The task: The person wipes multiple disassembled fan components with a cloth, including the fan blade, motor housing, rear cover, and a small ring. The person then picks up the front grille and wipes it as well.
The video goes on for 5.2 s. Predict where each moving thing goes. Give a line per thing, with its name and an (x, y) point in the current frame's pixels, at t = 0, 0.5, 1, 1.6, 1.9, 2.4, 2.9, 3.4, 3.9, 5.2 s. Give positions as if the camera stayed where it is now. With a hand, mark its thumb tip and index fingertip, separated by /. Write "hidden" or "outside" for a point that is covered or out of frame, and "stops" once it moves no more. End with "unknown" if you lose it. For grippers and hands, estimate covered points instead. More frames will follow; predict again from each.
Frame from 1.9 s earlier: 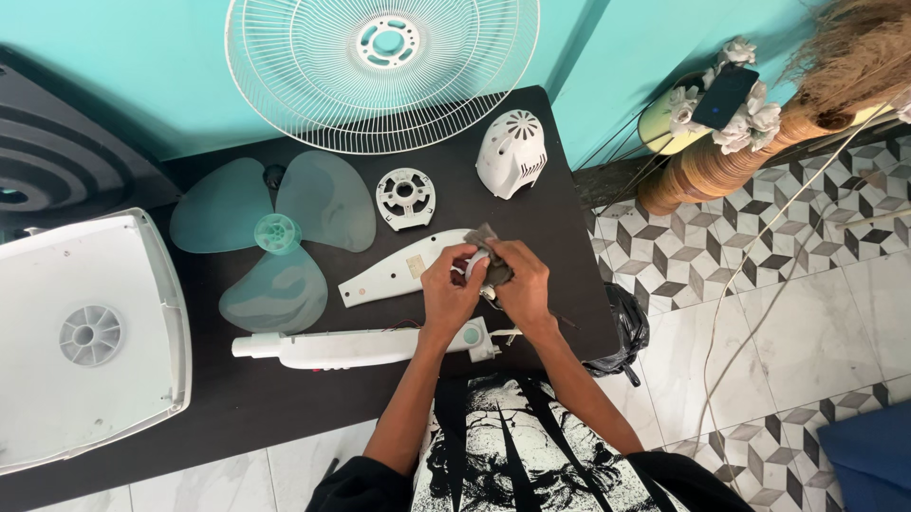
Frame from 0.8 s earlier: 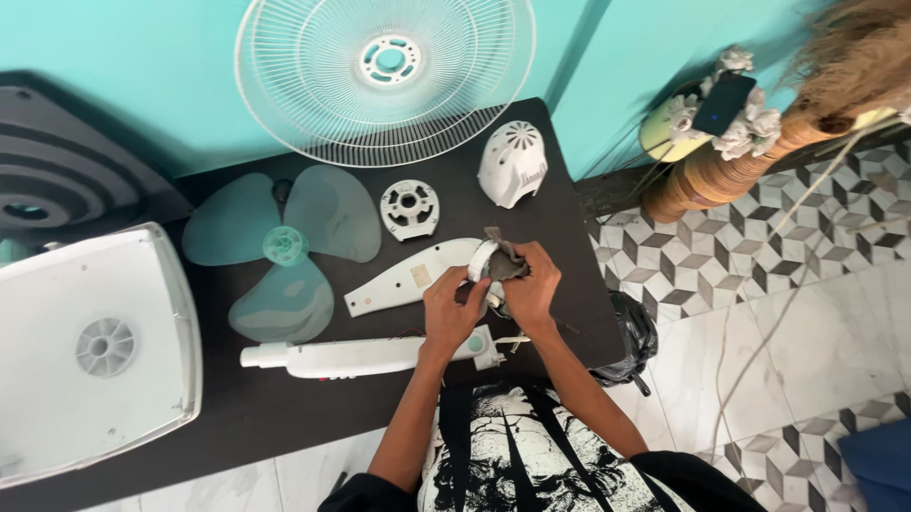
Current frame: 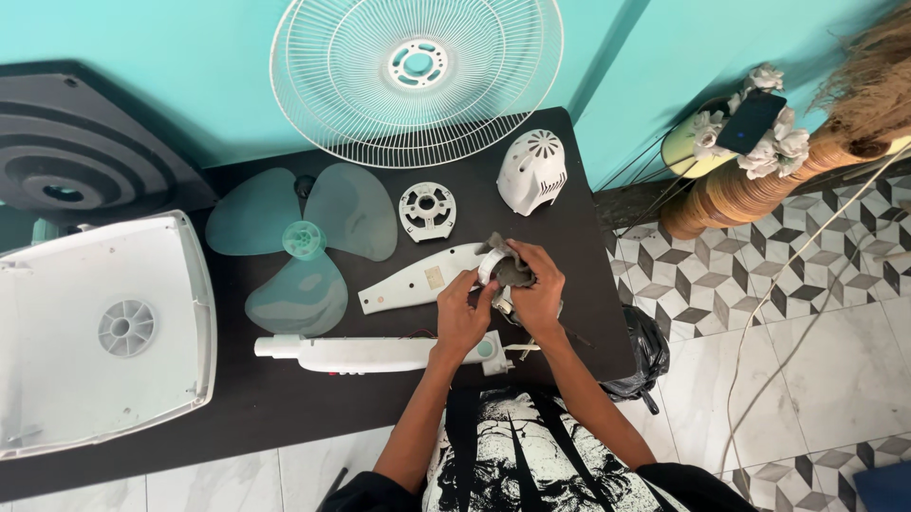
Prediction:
small white plastic ring: (494, 266) (490, 274) (484, 275) (486, 261) (481, 266) (479, 265) (477, 277) (478, 272) stops
grey-brown cloth: (511, 266) (503, 271) (501, 271) (506, 264) (494, 267) (497, 270) (490, 267) (496, 271) (496, 274) (492, 286)
left hand: (496, 282)/(489, 267) (491, 284)/(486, 262) (487, 286)/(482, 264) (479, 275)/(474, 263) (481, 277)/(479, 265) (475, 277)/(475, 274) (480, 285)/(474, 287) (478, 279)/(475, 278) (473, 281)/(472, 278) (456, 271)/(464, 258)
right hand: (515, 272)/(511, 244) (508, 276)/(501, 249) (507, 276)/(499, 254) (508, 262)/(511, 252) (503, 269)/(497, 243) (504, 268)/(498, 243) (488, 284)/(472, 270) (498, 267)/(493, 247) (495, 269)/(495, 249) (494, 276)/(492, 256)

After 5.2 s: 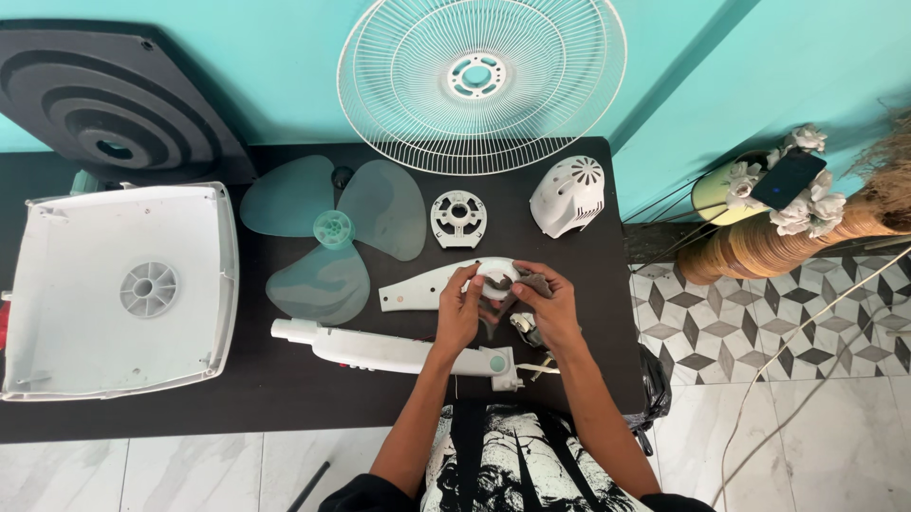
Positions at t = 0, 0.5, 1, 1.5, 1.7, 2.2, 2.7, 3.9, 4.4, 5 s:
small white plastic ring: (495, 279) (487, 266) (488, 262) (507, 284) (507, 288) (494, 265) (487, 260) (500, 280) (491, 273) (496, 267)
grey-brown cloth: (512, 297) (511, 296) (509, 296) (521, 294) (525, 287) (513, 282) (497, 300) (513, 265) (502, 261) (512, 262)
left hand: (480, 276)/(489, 265) (495, 278)/(479, 251) (493, 276)/(482, 243) (510, 308)/(508, 269) (507, 308)/(509, 271) (484, 280)/(486, 272) (479, 274)/(478, 266) (493, 288)/(489, 282) (493, 285)/(492, 278) (492, 283)/(490, 273)
right hand: (516, 287)/(517, 267) (500, 292)/(502, 277) (505, 289)/(505, 275) (523, 276)/(528, 269) (532, 268)/(530, 257) (513, 281)/(518, 261) (497, 295)/(495, 283) (526, 267)/(522, 252) (511, 279)/(508, 251) (516, 275)/(521, 251)

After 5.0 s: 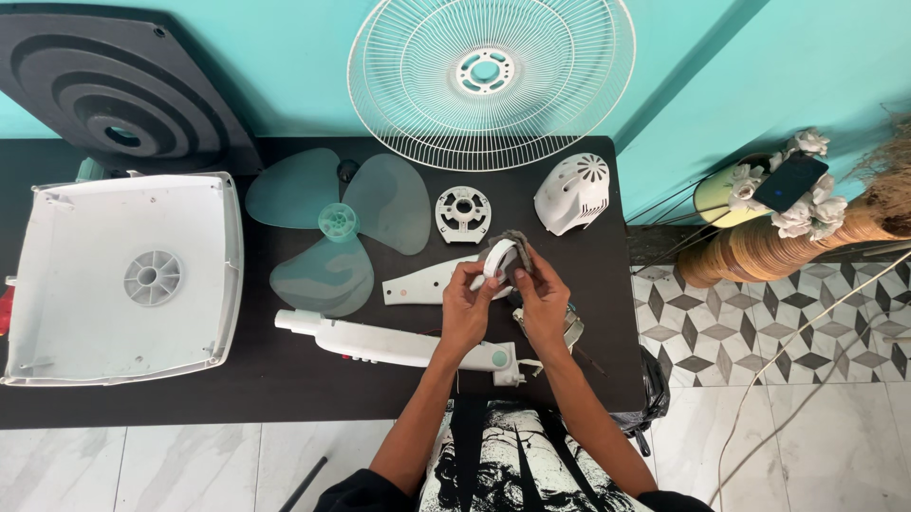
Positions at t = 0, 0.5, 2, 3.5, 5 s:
small white plastic ring: (500, 262) (515, 275) (483, 251) (489, 250) (495, 264)
right hand: (518, 271)/(524, 247) (532, 262)/(528, 243) (513, 278)/(508, 270) (503, 273)/(501, 258) (517, 253)/(511, 239)

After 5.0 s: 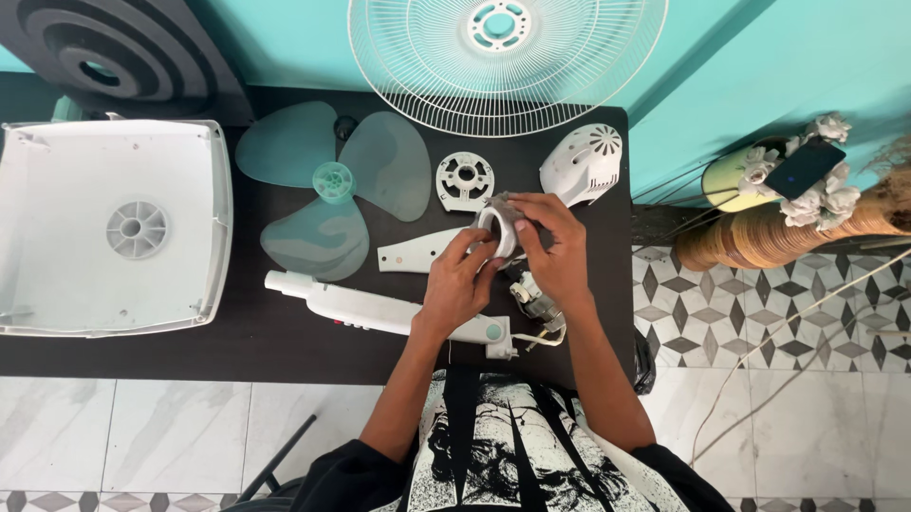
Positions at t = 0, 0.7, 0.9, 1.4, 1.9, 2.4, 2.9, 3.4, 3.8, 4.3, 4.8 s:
small white plastic ring: (495, 232) (476, 213) (481, 227) (488, 219) (500, 220) (511, 230) (516, 234) (511, 244) (491, 233) (491, 240) (499, 244)
grey-brown cloth: (515, 222) (489, 225) (494, 214) (511, 206) (529, 222) (499, 227) (511, 228) (518, 306) (497, 240) (537, 251) (522, 255)
left hand: (497, 260)/(497, 249) (476, 244)/(476, 230) (487, 249)/(485, 239) (481, 237)/(485, 225) (505, 241)/(480, 210) (514, 252)/(483, 205) (518, 257)/(495, 210) (506, 267)/(491, 213) (493, 250)/(470, 209) (491, 260)/(472, 216) (510, 265)/(481, 229)
right hand: (519, 220)/(514, 206) (498, 241)/(484, 226) (514, 225)/(497, 213) (515, 226)/(507, 210) (522, 237)/(523, 221) (501, 250)/(501, 228) (515, 252)/(518, 231) (542, 254)/(510, 239) (502, 263)/(492, 246) (546, 247)/(547, 234) (523, 271)/(516, 254)

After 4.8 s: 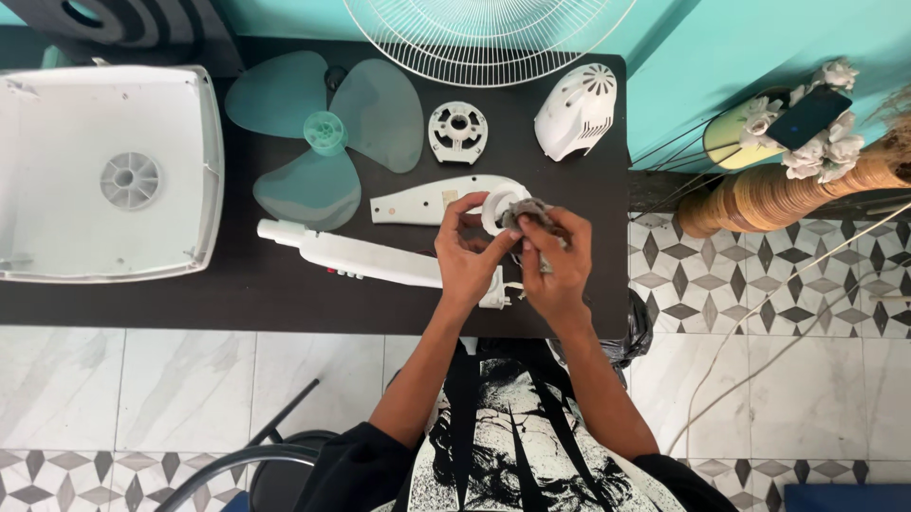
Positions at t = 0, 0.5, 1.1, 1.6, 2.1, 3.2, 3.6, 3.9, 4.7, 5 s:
small white plastic ring: (505, 209) (543, 197) (601, 192) (598, 164) (594, 152) (580, 153) (577, 176) (577, 182) (549, 143) (532, 142)
grey-brown cloth: (530, 219) (567, 210) (623, 158) (612, 172) (618, 161) (593, 186) (605, 176) (594, 183) (562, 230) (560, 228)
left hand: (517, 230)/(486, 194) (549, 230)/(540, 213) (599, 223)/(595, 204) (586, 187)/(591, 176) (589, 175)/(586, 162) (569, 174)/(578, 179) (554, 182)/(573, 185) (561, 184)/(570, 188) (543, 156)/(541, 151) (528, 156)/(526, 159)
right hand: (530, 236)/(524, 219) (566, 227)/(562, 211) (631, 178)/(621, 160) (613, 178)/(601, 161) (614, 175)/(607, 153) (582, 191)/(598, 178) (594, 185)/(597, 173) (594, 191)/(587, 180) (571, 200)/(564, 200) (569, 197)/(563, 198)

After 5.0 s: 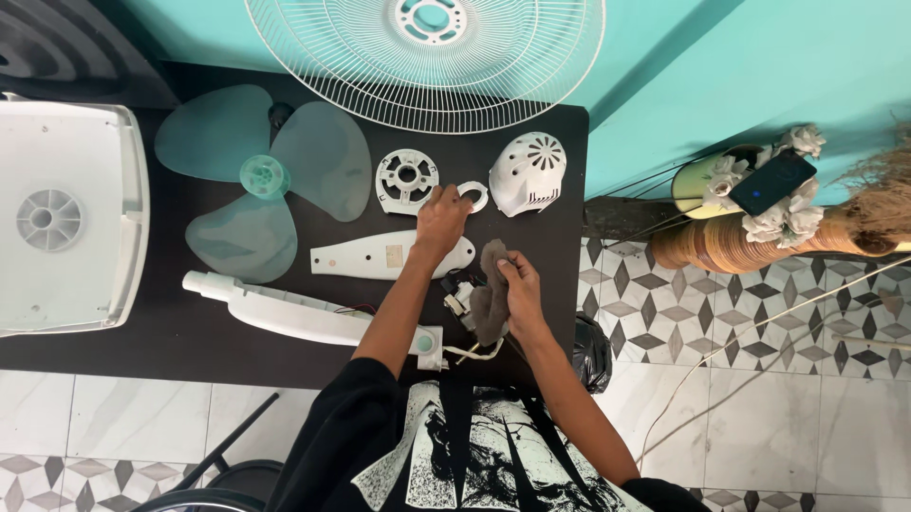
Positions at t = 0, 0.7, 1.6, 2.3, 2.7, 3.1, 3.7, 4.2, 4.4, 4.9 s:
grey-brown cloth: (490, 293) (484, 290) (476, 295) (448, 259) (435, 273) (445, 275) (457, 265) (437, 271) (444, 268) (444, 264)
round white perforated motor cover plate: (407, 181) (404, 178) (400, 190) (441, 212) (436, 214) (432, 217) (430, 216) (423, 215) (423, 218) (413, 218)
left hand: (467, 210)/(466, 212) (392, 187)/(374, 178) (385, 213)/(383, 209) (428, 252)/(425, 247) (418, 256)/(415, 252) (412, 256)/(408, 253) (412, 260)/(407, 256) (397, 251)/(395, 244) (394, 254)/(395, 246) (382, 253)/(386, 241)
right hand: (500, 261)/(495, 261) (494, 254)/(489, 254) (486, 255)/(481, 252) (447, 274)/(446, 259) (435, 291)/(425, 274) (442, 288)/(435, 272) (455, 279)/(454, 264) (441, 289)/(427, 272) (452, 282)/(435, 268) (449, 282)/(436, 265)

